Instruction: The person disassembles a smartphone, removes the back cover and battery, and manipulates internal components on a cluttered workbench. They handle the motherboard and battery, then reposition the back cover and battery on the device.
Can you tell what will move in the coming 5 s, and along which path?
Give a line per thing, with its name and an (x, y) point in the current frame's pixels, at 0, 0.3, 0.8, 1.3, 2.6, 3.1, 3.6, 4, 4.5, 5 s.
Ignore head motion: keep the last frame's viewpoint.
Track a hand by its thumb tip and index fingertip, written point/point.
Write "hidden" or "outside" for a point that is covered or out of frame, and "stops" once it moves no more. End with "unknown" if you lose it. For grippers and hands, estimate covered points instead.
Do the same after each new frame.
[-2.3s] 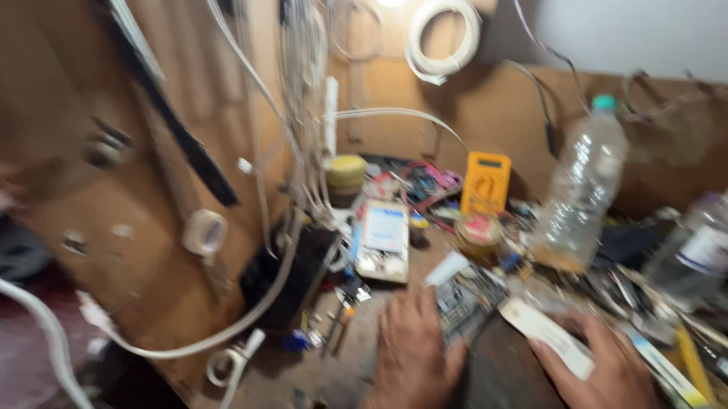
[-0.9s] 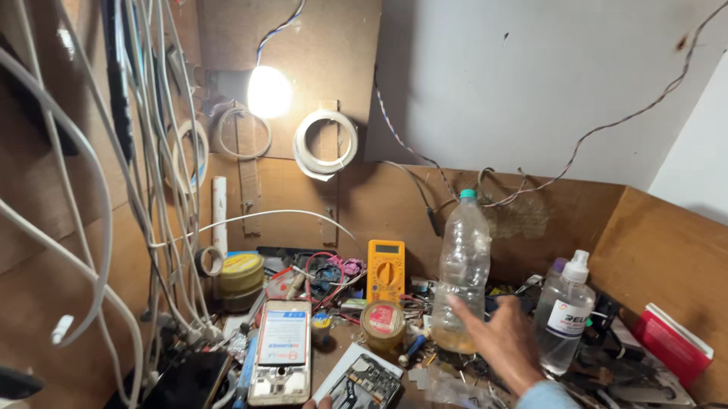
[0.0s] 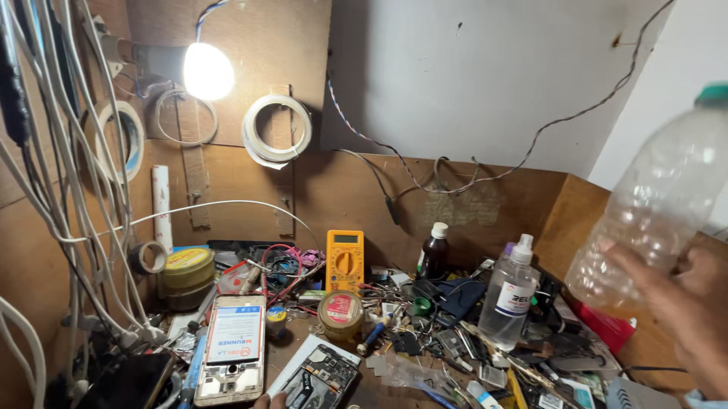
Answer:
clear plastic bottle with green cap: (654, 204) (601, 257) (554, 277) (556, 286) stops
opened smartphone with exposed motherboard: (318, 379) (317, 381) (319, 383) (317, 385) (315, 393) (313, 389) (314, 393) stops
left hand: (295, 387)/(293, 368) (291, 391)/(290, 372) (290, 396)/(288, 373) (285, 399)/(283, 380) outside/(275, 388) outside/(275, 394) outside/(275, 388) outside/(272, 387) stops
right hand: (605, 253)/(621, 242) (571, 289)/(594, 292) (549, 299)/(575, 310) (521, 319)/(526, 318) (491, 325)/(496, 327) (501, 362)/(508, 359) (472, 359)/(492, 344) (502, 345)/(508, 343) (482, 374)/(497, 364) outside

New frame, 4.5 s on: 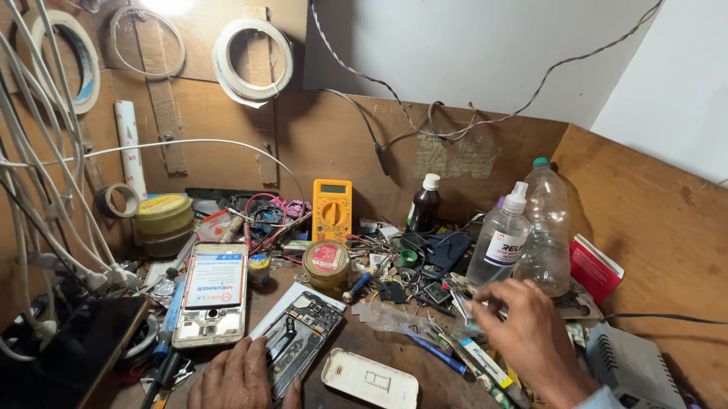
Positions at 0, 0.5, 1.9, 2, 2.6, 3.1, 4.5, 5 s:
opened smartphone with exposed motherboard: (299, 337) (299, 338) (296, 338) (295, 338) (296, 340) (298, 340) (292, 352) (290, 331)
white and blue packet with thin tools: (483, 360) (467, 344) (512, 332) (485, 341) (452, 351) stops
small thin metal blade: hidden hidden hidden hidden hidden hidden (374, 320) (300, 338)
left hand: (286, 388)/(257, 331) (287, 387)/(259, 331) (283, 390)/(254, 333) (282, 390)/(255, 334) (284, 387)/(256, 335) (293, 386)/(261, 331) (284, 388)/(250, 338) (302, 365)/(278, 304)
right hand: (464, 314)/(480, 306) (456, 387)/(467, 374) (498, 354)/(516, 354) (480, 363)/(499, 358) (470, 338)/(478, 336) (458, 332)/(476, 329) (377, 319)/(389, 317) (306, 332)/(310, 334)

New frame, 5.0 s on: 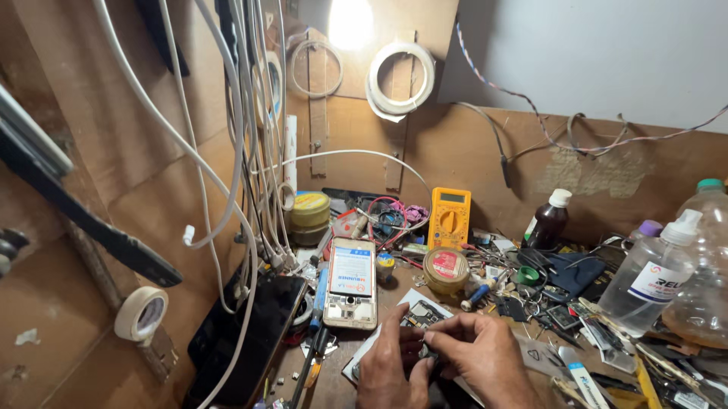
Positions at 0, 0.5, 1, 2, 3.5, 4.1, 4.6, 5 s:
opened smartphone with exposed motherboard: (417, 329) (423, 353) (423, 353) (415, 345) stops
small thin metal blade: (424, 337) (424, 329) (427, 321) (427, 321) (426, 323) (419, 316) (415, 318) (413, 320)
left hand: (426, 363)/(406, 303) (416, 333)/(409, 301) (411, 320)/(415, 321) (423, 369)/(390, 320) stops
right hand: (429, 333)/(432, 335) (442, 318)/(431, 327) (444, 324)/(437, 327) (432, 321)/(439, 332) (434, 317)/(446, 324) (441, 335)/(437, 310) (438, 341)/(437, 318) (436, 342)/(434, 317)

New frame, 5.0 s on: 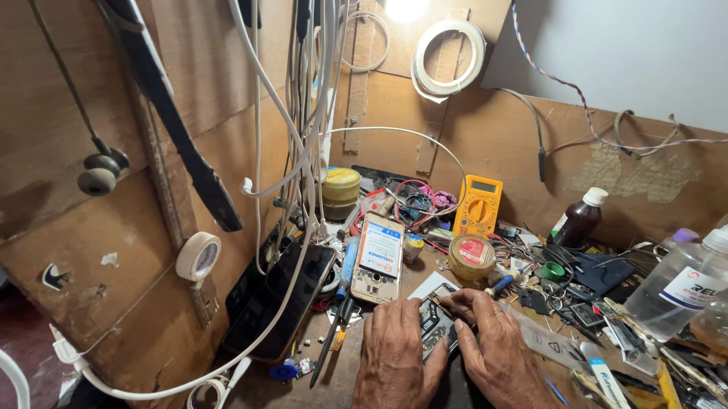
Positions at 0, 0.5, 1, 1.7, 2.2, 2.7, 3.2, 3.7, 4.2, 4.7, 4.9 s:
opened smartphone with exposed motherboard: (437, 323) (434, 325) (442, 324) (438, 324) (439, 326) (440, 328) (441, 328) (450, 328) (455, 329) (456, 332) (452, 328)
small thin metal blade: (437, 300) (436, 299) (449, 297) (437, 300) (439, 302) (445, 302) (443, 304) (444, 304) (450, 302) (456, 298) (458, 297)
left hand: (445, 345)/(415, 302) (447, 351)/(417, 300) (448, 352)/(416, 301) (447, 353)/(416, 299) (447, 354)/(417, 303) (449, 354)/(419, 296) (454, 354)/(417, 289) (463, 356)/(431, 286) (460, 361)/(439, 302) (456, 354)/(445, 303) (457, 358)/(441, 291)
right hand: (459, 323)/(459, 299) (455, 325)/(449, 296) (469, 309)/(467, 286) (444, 304)/(459, 302) (448, 305)/(462, 305) (454, 300)/(455, 300) (452, 303)/(454, 303) (452, 302)/(454, 303) (452, 299)/(457, 302) (460, 300)/(462, 296) (464, 300)/(467, 292)

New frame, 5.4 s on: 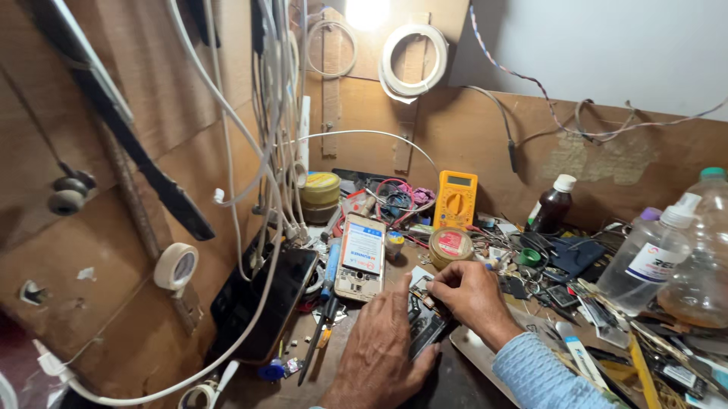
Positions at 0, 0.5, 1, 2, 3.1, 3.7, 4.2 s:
right hand: (432, 285)/(439, 285) (425, 287)/(437, 288) (425, 289)/(438, 289) (425, 285)/(434, 288) (436, 311)/(429, 285) stops

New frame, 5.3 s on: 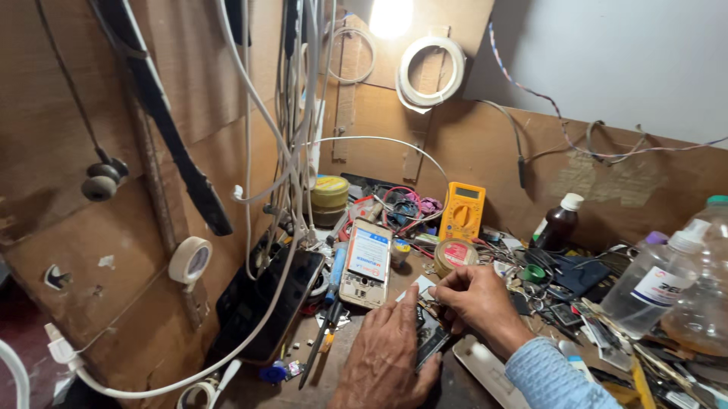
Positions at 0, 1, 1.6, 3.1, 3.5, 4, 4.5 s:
right hand: (433, 290)/(439, 297) (434, 304)/(443, 307) (437, 294)/(442, 301) (430, 297)/(442, 306) (431, 296)/(443, 307) (432, 298)/(443, 305) (447, 304)/(448, 285)

